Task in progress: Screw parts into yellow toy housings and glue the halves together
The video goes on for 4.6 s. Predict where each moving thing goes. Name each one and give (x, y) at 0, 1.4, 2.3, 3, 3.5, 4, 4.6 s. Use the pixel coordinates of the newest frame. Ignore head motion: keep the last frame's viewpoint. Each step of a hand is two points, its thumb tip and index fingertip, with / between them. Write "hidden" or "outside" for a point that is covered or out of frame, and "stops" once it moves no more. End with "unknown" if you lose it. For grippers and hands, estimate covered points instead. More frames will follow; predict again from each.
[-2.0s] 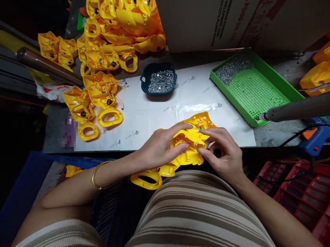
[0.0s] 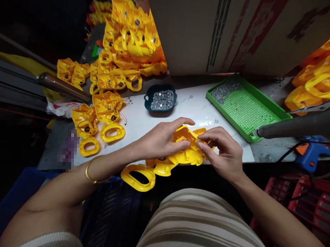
yellow toy housing half with ring handle: (175, 155) (190, 148) stops
yellow toy housing half with ring handle: (197, 134) (189, 121) (192, 122) (191, 122) stops
left hand: (190, 142)/(194, 126) (198, 113)/(195, 111) (198, 113)/(196, 113) (197, 112)/(195, 112) (195, 113)/(193, 111) stops
right hand: (200, 144)/(199, 140) (203, 112)/(201, 112) (200, 110)/(197, 114) (198, 108)/(195, 118) (201, 109)/(199, 107) (201, 114)/(198, 112) (201, 114)/(197, 112)

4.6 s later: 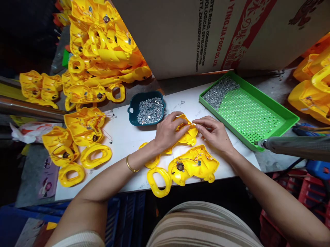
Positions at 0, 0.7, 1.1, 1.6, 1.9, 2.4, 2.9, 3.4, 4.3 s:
yellow toy housing half with ring handle: (187, 167) (187, 167) (187, 167) (187, 167) (187, 167) (187, 167) (187, 167) (187, 167) (180, 171)
yellow toy housing half with ring handle: (183, 136) (184, 136) (184, 136) (184, 136) (185, 137) (185, 137) (183, 137) (184, 138) (188, 165)
left hand: (188, 125)/(186, 124) (189, 128)/(187, 125) (189, 126)/(186, 125) (190, 128)/(187, 125) (195, 130)/(194, 121) (194, 128)/(197, 124) (191, 128)/(194, 119) (191, 128)/(196, 120) (167, 182)/(172, 164)
right hand: (196, 126)/(191, 123) (193, 125)/(190, 124) (190, 124)/(186, 126) (197, 127)/(192, 122) (193, 133)/(189, 123) (193, 133)/(188, 124) (193, 128)/(190, 123) (191, 125)/(188, 128) (207, 161)/(201, 146)

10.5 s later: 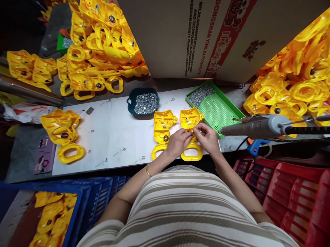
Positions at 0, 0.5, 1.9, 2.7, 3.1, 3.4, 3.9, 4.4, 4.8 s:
left hand: (192, 137)/(193, 135) (190, 131)/(189, 131) (188, 139)/(184, 123) (188, 136)/(185, 121) (186, 136)/(185, 123) (185, 136)/(186, 123) (182, 143)/(181, 133) (187, 154)/(184, 150) (186, 152)/(184, 151)
right hand: (194, 129)/(194, 131) (192, 137)/(191, 134) (189, 134)/(190, 134) (192, 136)/(190, 135) (215, 146)/(214, 139) (208, 141)/(206, 136) (200, 144)/(199, 144) (192, 143)/(190, 143) (190, 143)/(190, 144)

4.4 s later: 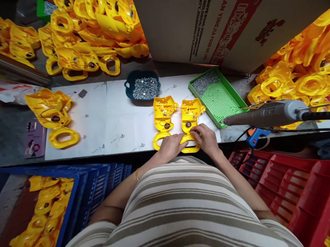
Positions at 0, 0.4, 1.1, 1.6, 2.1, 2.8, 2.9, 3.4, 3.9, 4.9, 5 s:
left hand: (187, 143)/(184, 139) (185, 141)/(184, 140) (183, 138)/(180, 134) (167, 132)/(165, 127) (166, 122)/(166, 123) (158, 125)/(156, 116) (159, 127)/(154, 113) (161, 130)/(155, 112) (164, 129)/(154, 111) (164, 126)/(158, 107) (164, 126)/(160, 109)
right hand: (193, 132)/(191, 132) (191, 132)/(190, 133) (198, 137)/(194, 128) (169, 123)/(170, 122) (165, 123)/(166, 122) (166, 126)/(166, 122) (165, 125)/(166, 122) (164, 125)/(165, 123) (167, 126)/(166, 124) stops

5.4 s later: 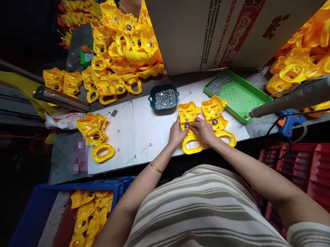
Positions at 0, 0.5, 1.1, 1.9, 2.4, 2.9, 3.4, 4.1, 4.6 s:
yellow toy housing half with wires: (189, 123) (187, 124) (189, 126) (189, 124) (189, 125) (188, 127) (187, 127) (191, 126) (194, 127)
left hand: (187, 129)/(185, 116) (187, 130)/(185, 117) (189, 132)/(181, 118) (191, 143)/(183, 132) (191, 143)/(188, 141) (190, 143)/(189, 145) (189, 138)/(188, 143) (186, 124)/(186, 119) (191, 125)/(188, 120)
right hand: (191, 127)/(188, 126) (206, 117)/(203, 115) (198, 124)/(198, 125) (194, 134)/(189, 127) (193, 135)/(187, 130) (196, 144)/(191, 139) (203, 143)/(192, 137) (198, 124)/(194, 123) (192, 125)/(192, 123)

